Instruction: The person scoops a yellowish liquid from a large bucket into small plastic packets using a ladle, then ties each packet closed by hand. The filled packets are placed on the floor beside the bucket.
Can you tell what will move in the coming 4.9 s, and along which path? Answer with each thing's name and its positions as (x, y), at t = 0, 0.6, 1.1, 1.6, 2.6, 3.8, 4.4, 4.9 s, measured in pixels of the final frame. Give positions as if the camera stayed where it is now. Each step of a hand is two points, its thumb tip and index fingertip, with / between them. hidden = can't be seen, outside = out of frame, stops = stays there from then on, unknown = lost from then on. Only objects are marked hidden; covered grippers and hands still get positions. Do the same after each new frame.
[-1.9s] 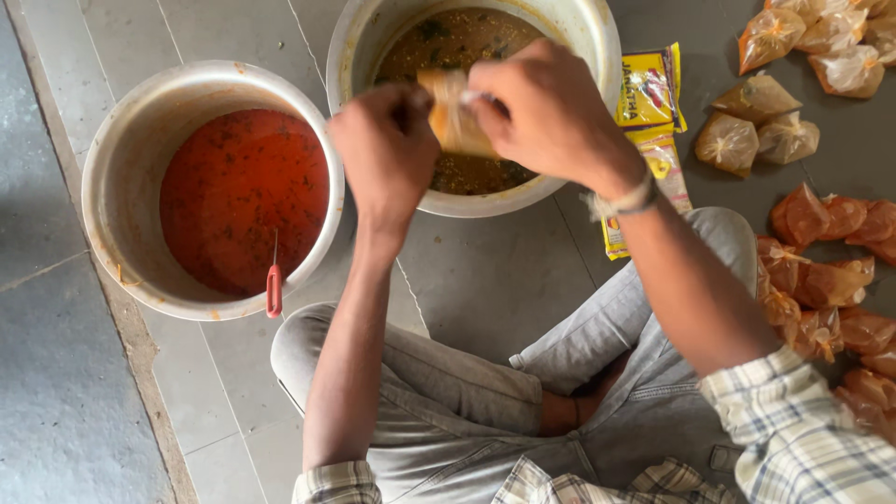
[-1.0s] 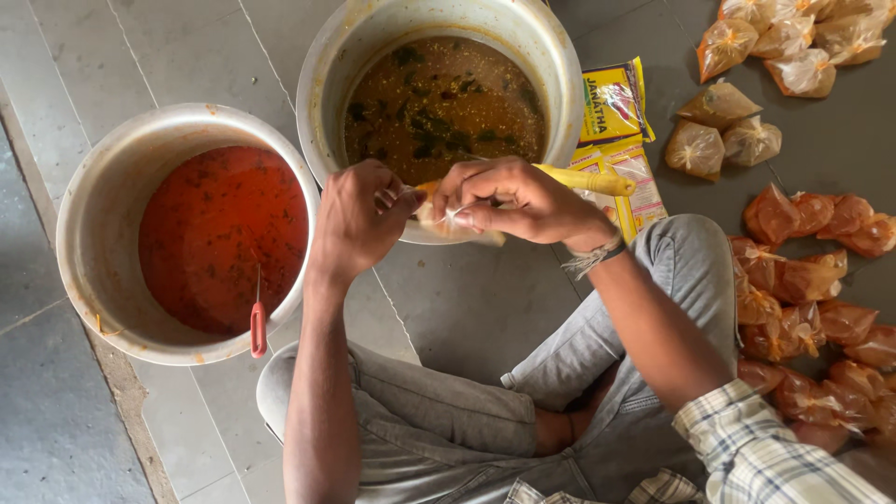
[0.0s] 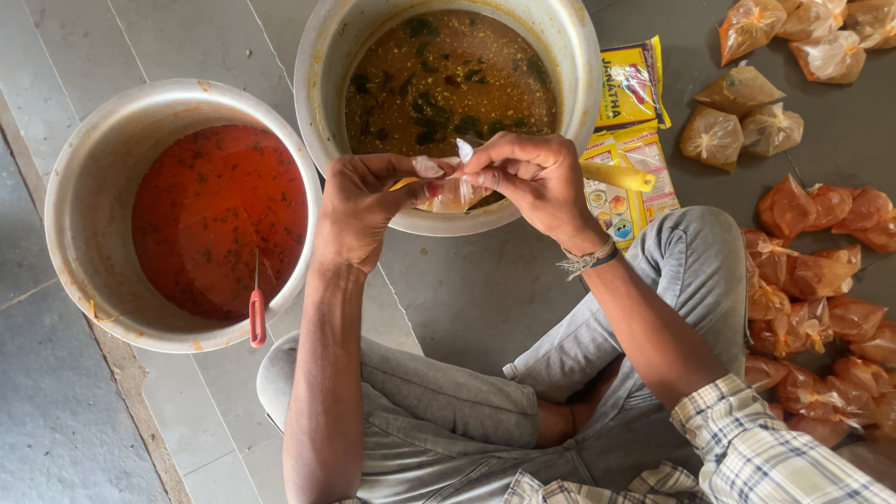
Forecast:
small plastic packet of yellow liquid: (448, 190) (466, 206) (478, 203) (475, 182) (471, 180) (466, 192) (452, 157) (441, 180)
left hand: (434, 189)/(432, 172) (440, 176)/(422, 146) (457, 177)/(430, 126) (448, 168)/(437, 157) (474, 168)/(463, 143) (468, 161)/(442, 169) (427, 141)/(414, 156) (426, 139)/(409, 154)
right hand: (476, 175)/(472, 166) (465, 190)/(459, 187) (476, 178)/(473, 170) (472, 161)/(477, 150) (509, 167)/(491, 160) (486, 168)/(474, 172) (499, 163)/(483, 141) (471, 180)/(460, 178)

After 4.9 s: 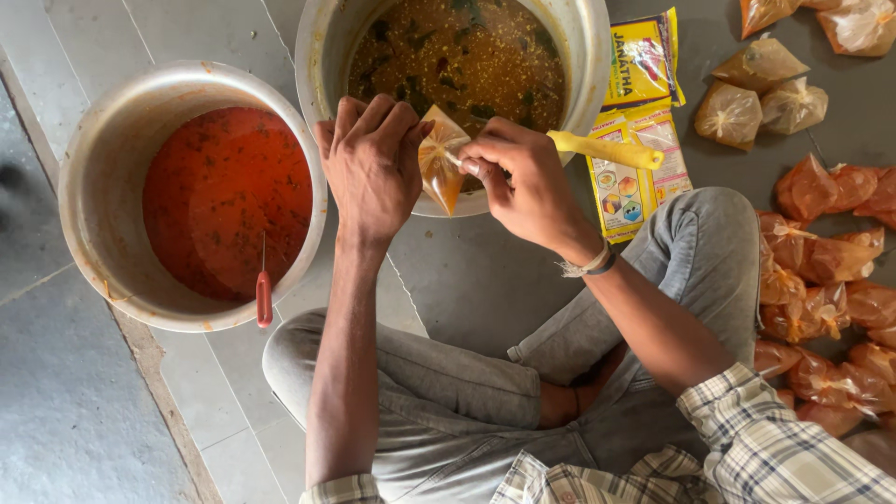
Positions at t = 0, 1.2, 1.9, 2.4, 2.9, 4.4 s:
small plastic packet of yellow liquid: (442, 160) (458, 187) (477, 161) (472, 173) (489, 176) (470, 174)
left hand: (426, 116)/(409, 133) (443, 141)/(437, 150) (453, 145)/(454, 124) (447, 142)/(403, 83) (471, 146)/(464, 127) (476, 146)/(465, 134)
right hand: (474, 160)/(462, 158) (464, 184)/(473, 172) (492, 137)/(498, 124) (469, 150)/(464, 137) (489, 136)/(485, 130) (504, 142)/(490, 133)

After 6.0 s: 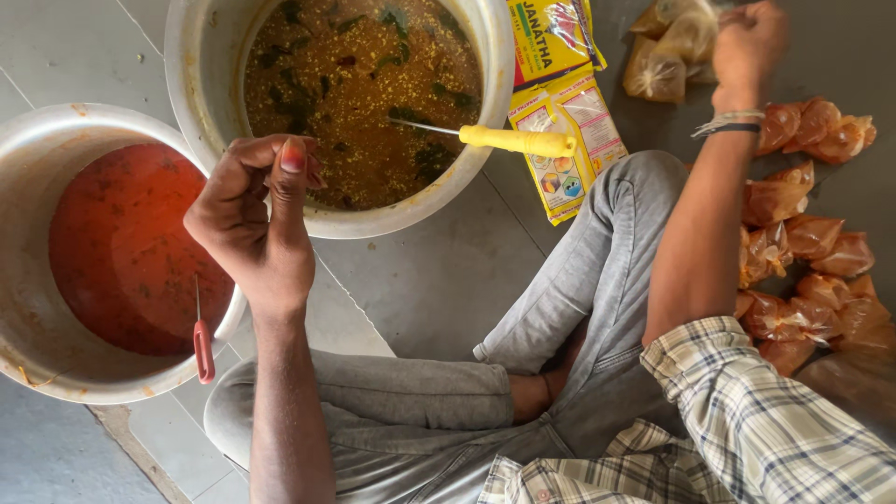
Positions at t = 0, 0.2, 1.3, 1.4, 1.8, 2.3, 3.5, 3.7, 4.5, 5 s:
small clear plastic packet: hidden hidden (655, 98) (591, 155) (402, 160) (389, 143) (396, 120) (384, 146) (383, 130) (400, 142)
left hand: (294, 154)/(304, 156) (304, 159)/(311, 166) (382, 182)/(351, 147) (409, 207)/(370, 144) (354, 178)/(275, 121) (387, 179)/(351, 159) (355, 178)/(343, 164) (343, 204)/(323, 149) (327, 189)/(298, 123) (346, 184)/(360, 156)

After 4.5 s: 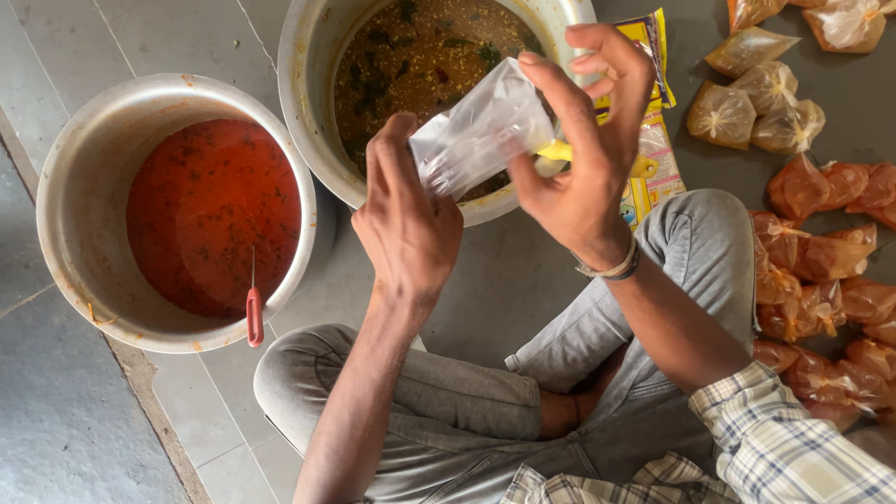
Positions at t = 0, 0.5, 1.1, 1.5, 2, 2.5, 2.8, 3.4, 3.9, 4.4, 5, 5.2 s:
small clear plastic packet: (479, 132) (491, 146) (492, 157) (424, 149) (355, 123) (351, 115) (353, 119) (351, 114) (376, 127) (373, 136) (372, 142) (371, 143)
yellow-handled ladle: (549, 148) (549, 148) (549, 148) (549, 148) (541, 120) (516, 130) (521, 186) (549, 192) (582, 162) (541, 179) (524, 209) (519, 213)
left hand: (407, 181)/(399, 114) (429, 178)/(447, 154) (442, 194)/(460, 148) (370, 174)/(401, 145) (313, 162)/(322, 110) (323, 150)/(312, 93) (323, 161)/(314, 98) (315, 159)/(313, 103) (344, 164)/(343, 110) (352, 161)/(340, 102) (368, 156)/(339, 101) (371, 156)/(332, 99)
right hand: (511, 122)/(548, 50) (534, 114)/(562, 33) (528, 142)/(520, 63) (554, 153)/(595, 128) (595, 128)/(586, 112) (569, 134)/(561, 114) (572, 176)/(564, 158) (654, 208)/(639, 193) (706, 215)/(691, 198) (671, 218)/(656, 191) (647, 247)/(639, 210) (636, 246)/(634, 213)

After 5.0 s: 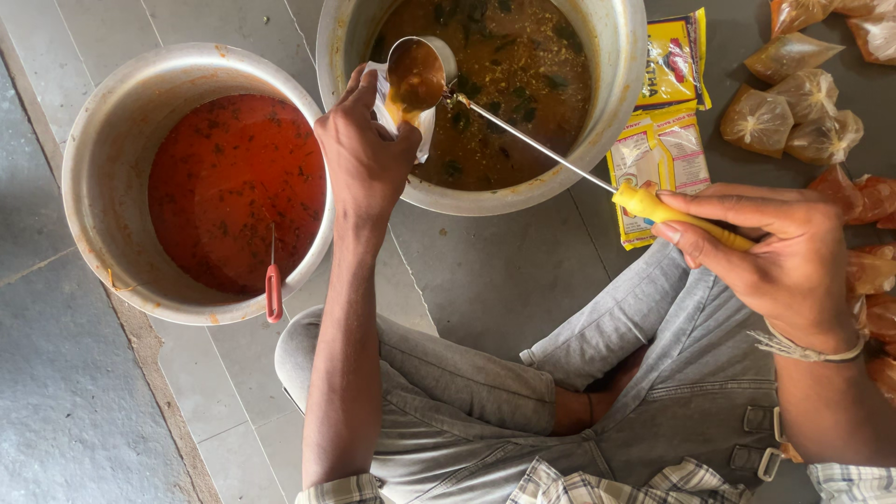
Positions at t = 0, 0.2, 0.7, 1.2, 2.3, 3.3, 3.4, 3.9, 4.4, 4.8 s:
small clear plastic packet: (402, 115) (401, 115) (404, 113) (406, 105) (388, 108) (391, 110) (391, 108) (410, 107) (443, 117) (457, 132)
yellow-handled ladle: (574, 168) (571, 169) (568, 167) (607, 99) (607, 122) (581, 140) (580, 136) (574, 142) (628, 177) (628, 177)
left hand: (397, 129)/(372, 70) (399, 128)/(365, 68) (399, 121)/(364, 62) (392, 123)/(360, 63) (379, 120)/(348, 65) (380, 118)/(348, 64) (381, 119)/(349, 64) (392, 122)/(369, 57) (427, 141)/(415, 64) (441, 158)/(442, 77)
right hand: (676, 231)/(671, 193) (665, 229)/(667, 195) (658, 225)/(661, 194) (679, 162)/(684, 134) (721, 191)/(711, 173) (692, 206)/(694, 180) (697, 200)/(693, 175) (637, 174)/(639, 152) (551, 146)/(549, 108) (485, 95)/(471, 82)

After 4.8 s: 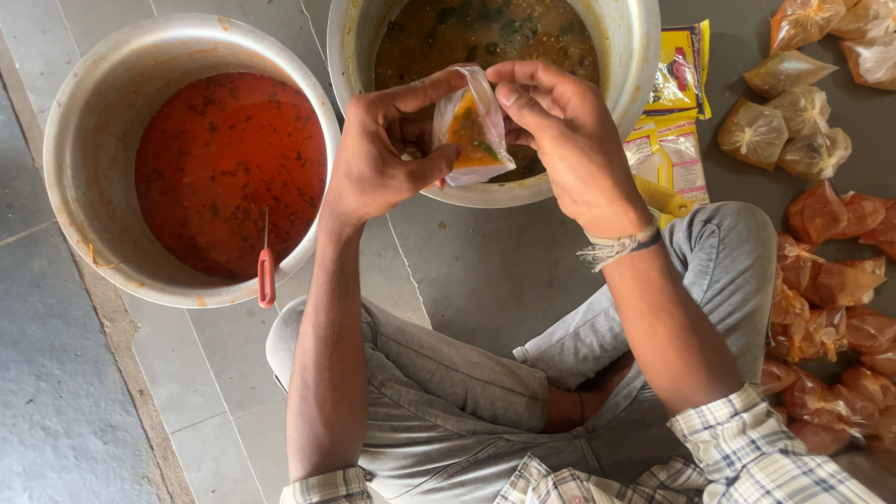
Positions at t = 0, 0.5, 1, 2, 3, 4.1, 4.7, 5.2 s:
small clear plastic packet: (472, 129) (472, 132) (484, 138) (482, 144) (479, 156) (486, 175) (487, 193) (448, 109)
left hand: (454, 155)/(461, 72) (436, 143)/(422, 108) (447, 150)/(438, 126) (422, 124)/(420, 104) (449, 134)/(436, 102) (452, 163)/(464, 150) (423, 165)/(438, 178) (368, 25)/(353, 30)
right hand: (504, 93)/(489, 79) (532, 64)/(525, 48) (539, 86)/(540, 64) (546, 119)/(543, 100) (534, 148)/(542, 139) (525, 165)/(521, 154) (538, 180)/(555, 180) (491, 58)/(512, 85)

